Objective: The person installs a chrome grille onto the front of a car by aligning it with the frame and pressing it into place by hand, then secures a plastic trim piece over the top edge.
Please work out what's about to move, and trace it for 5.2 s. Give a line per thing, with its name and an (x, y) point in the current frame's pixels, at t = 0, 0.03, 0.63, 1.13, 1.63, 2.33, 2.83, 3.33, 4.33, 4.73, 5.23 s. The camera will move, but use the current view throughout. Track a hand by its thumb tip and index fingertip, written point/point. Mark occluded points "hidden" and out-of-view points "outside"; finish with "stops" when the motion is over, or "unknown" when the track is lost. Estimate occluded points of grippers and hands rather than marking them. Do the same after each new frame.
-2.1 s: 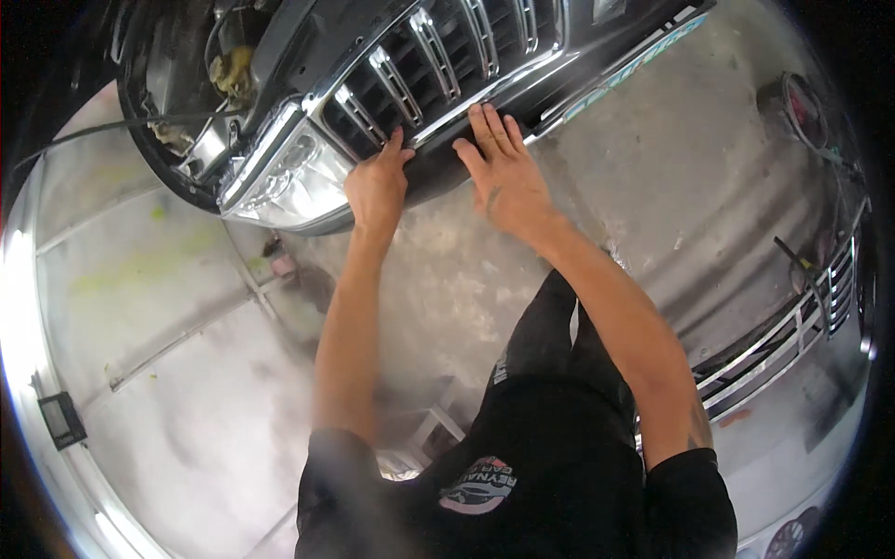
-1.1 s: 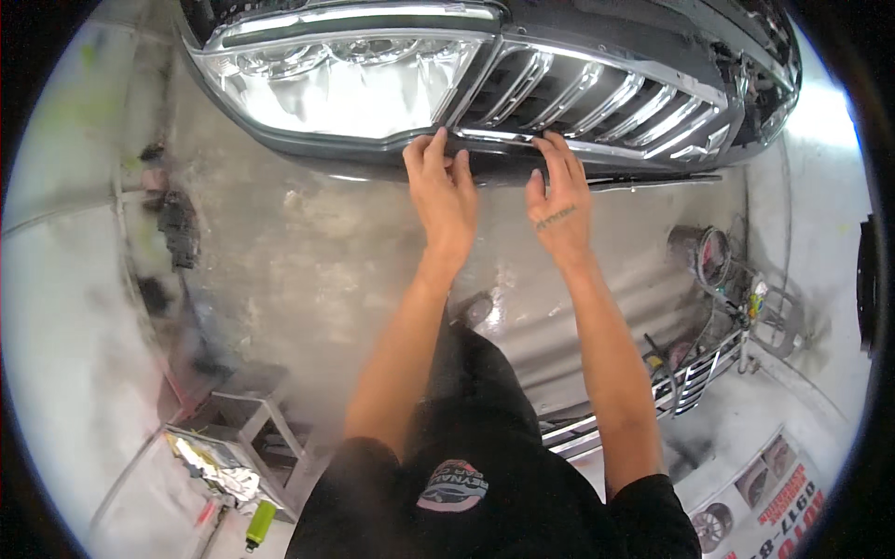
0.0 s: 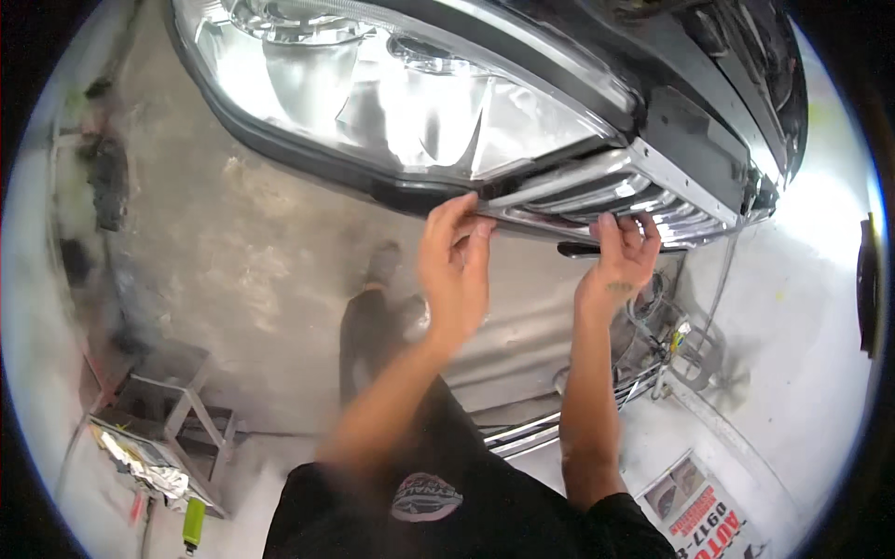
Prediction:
chrome slatted grille half: (615, 196) (613, 194) (608, 204) (604, 207) stops
left hand: (485, 227)/(475, 199) (484, 227)/(476, 200) (488, 236)/(489, 213) (493, 239)/(490, 212) (505, 237)/(515, 216) (504, 229)/(496, 198) (505, 233)/(514, 212) (512, 238)/(524, 212) (517, 233)/(524, 208) (504, 232)/(518, 212) (507, 233)/(511, 220)
right hand: (604, 213)/(632, 206) (606, 214)/(633, 207) (620, 225)/(650, 214) (620, 224)/(654, 211) (625, 229)/(654, 214) (621, 228)/(646, 211) (625, 229)/(647, 210) (631, 232)/(649, 214) (635, 232)/(650, 211) stops

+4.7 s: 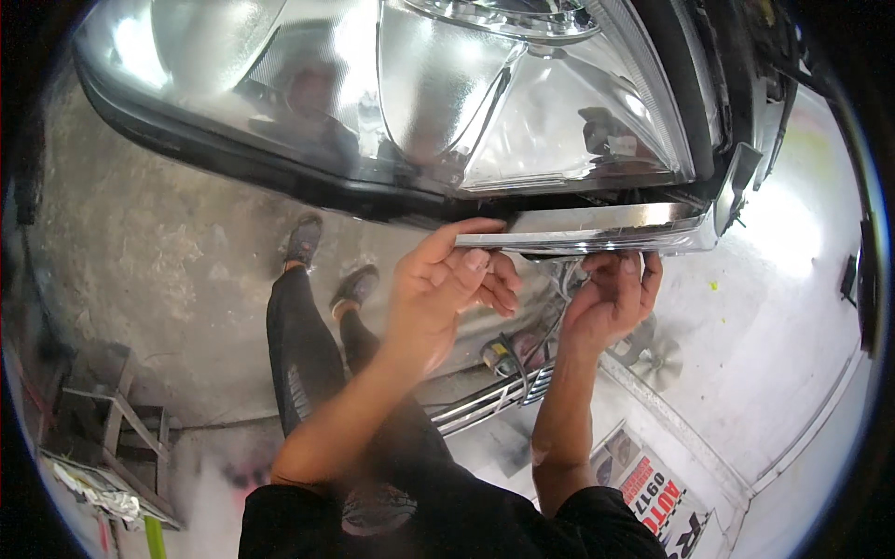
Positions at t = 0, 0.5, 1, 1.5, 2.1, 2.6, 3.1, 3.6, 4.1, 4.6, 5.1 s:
chrome slatted grille half: (604, 238) (607, 238) (603, 235) (618, 217) (630, 215) (627, 214) (629, 213) (633, 212) (621, 210) (619, 219) (619, 219)
left hand: (484, 260)/(499, 226) (485, 258)/(487, 236) (492, 256)/(499, 235) (463, 220)/(447, 225) (446, 201)/(420, 193) (423, 193)/(400, 186) (437, 195)/(414, 195) (448, 205)/(425, 207) (454, 210)/(431, 211) (464, 228)/(447, 223) (470, 223)/(442, 223)
right hand: (631, 262)/(642, 237) (635, 261)/(642, 238) (636, 258)/(642, 237) (619, 244)/(630, 222) (577, 257)/(601, 231) (568, 224)/(570, 212) (574, 214)/(570, 208) (581, 222)/(571, 206) (590, 225)/(577, 218) (596, 236)/(587, 229) (602, 236)/(595, 228)

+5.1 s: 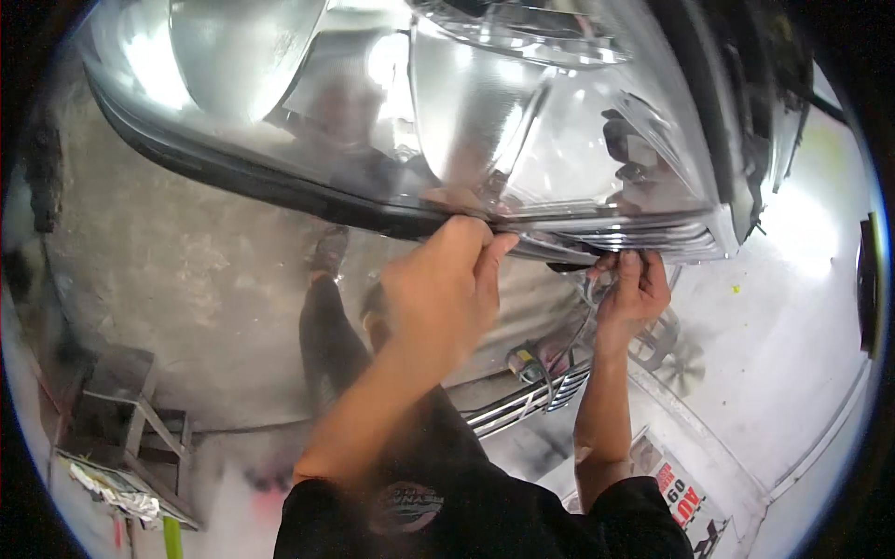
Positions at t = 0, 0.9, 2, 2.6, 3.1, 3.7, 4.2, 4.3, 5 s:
chrome slatted grille half: (643, 233) (672, 231) (681, 246) stops
chrome slatted grille half: (565, 390) (565, 390) (565, 390) (565, 390) (573, 386) (643, 370) (701, 311) (708, 295) (709, 244)
left hand: (502, 242)/(476, 243) (544, 220)/(599, 188) (564, 191)/(635, 173) (534, 229)/(588, 198) (576, 317)/(577, 293) (645, 343)/(636, 327) (691, 285)/(687, 268) (701, 277)/(700, 259) (728, 226)/(723, 204)
right hand: (628, 249)/(620, 241) (639, 271)/(681, 261) (530, 329)/(523, 321) (547, 386)/(542, 381) (549, 380)/(547, 380) (605, 384)/(605, 378) (658, 309)/(653, 291) (667, 294)/(659, 271) (670, 245)/(670, 222)

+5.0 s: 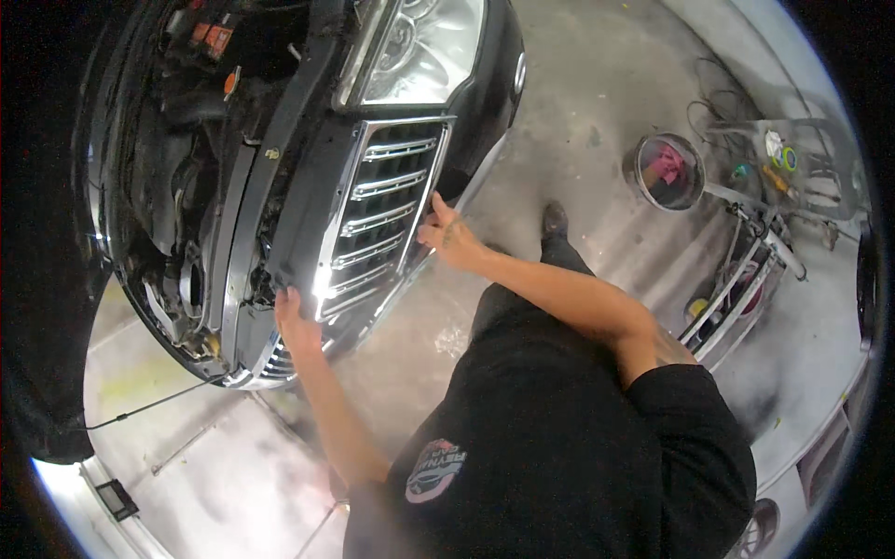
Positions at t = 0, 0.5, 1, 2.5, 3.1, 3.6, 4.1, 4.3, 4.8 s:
chrome slatted grille half: (380, 217) (367, 204) (367, 204) (376, 186) (375, 183) (361, 210) stops
left hand: (291, 288)/(288, 278) (285, 264)/(279, 256) (306, 266)/(278, 252) (393, 236)/(381, 204) (384, 250)/(359, 223) (382, 244)/(316, 255) (359, 257)/(302, 264) (356, 264)/(300, 270) (362, 257)/(307, 264)
right hand: (423, 230)/(431, 187) (426, 200)/(448, 159) (432, 191)/(455, 153) (450, 201)/(440, 166) (452, 200)/(437, 163) (469, 194)/(441, 156) (474, 180)/(440, 148) (482, 170)/(451, 134) (490, 146)/(460, 120)

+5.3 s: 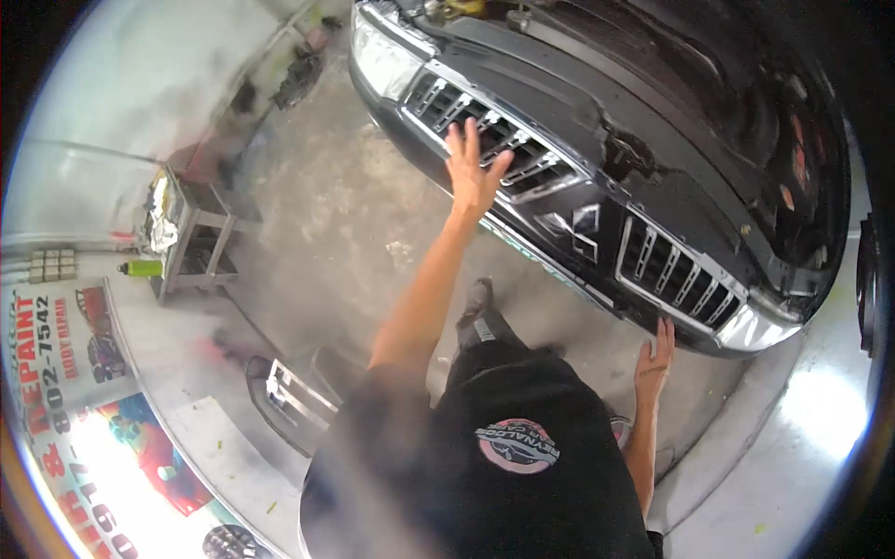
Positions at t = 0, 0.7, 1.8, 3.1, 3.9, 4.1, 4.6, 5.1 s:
left hand: (509, 159)/(469, 121) (441, 116)/(412, 102) (461, 99)/(415, 106) (433, 98)/(405, 99) (480, 212)/(485, 198) (509, 273)/(511, 265) (507, 304)/(514, 298) (452, 260)/(453, 257)
right hand: (652, 345)/(663, 322) (551, 183)/(548, 138) (524, 169)/(524, 133) (457, 175)/(451, 144) (477, 265)/(484, 269) (546, 349)/(549, 347) (491, 409)/(491, 407) (424, 425)/(426, 424)

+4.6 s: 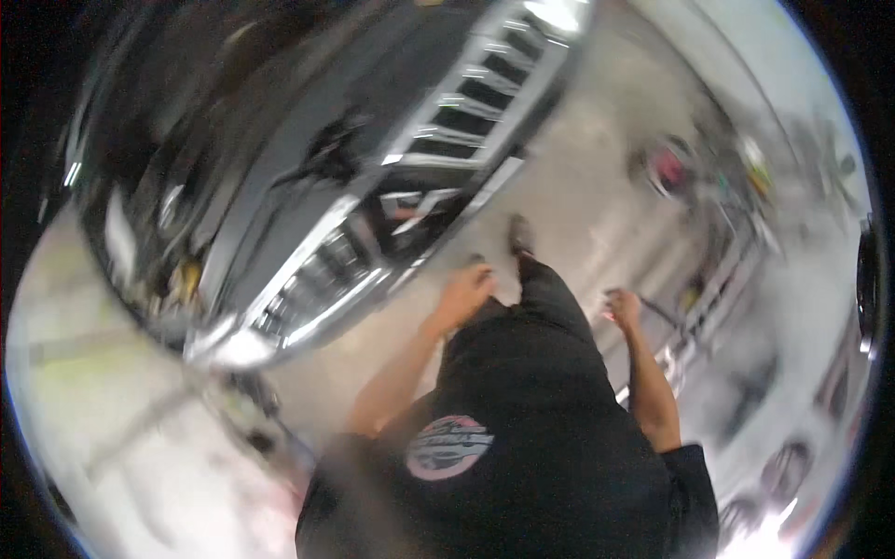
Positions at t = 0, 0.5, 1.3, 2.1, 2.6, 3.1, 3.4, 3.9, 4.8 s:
long black plastic trim strip: (663, 313) (663, 313) (664, 339) (618, 209) (508, 169) (440, 196) (429, 222) (410, 238) (406, 249)
left hand: (488, 283)/(485, 271) (441, 319)/(439, 315) (518, 319)/(511, 309) (695, 263)/(688, 221) (485, 281)/(466, 254) (398, 322)/(386, 293) (387, 339)/(373, 321) (389, 368)/(372, 353) (387, 392)/(381, 368)
right hand: (603, 297)/(601, 295) (605, 365)/(604, 361) (717, 346)/(719, 347) (691, 327)/(677, 300) (596, 317)/(553, 293) (535, 304)/(514, 277) (549, 291)/(535, 265) (565, 283)/(544, 261) (573, 316)/(541, 299)

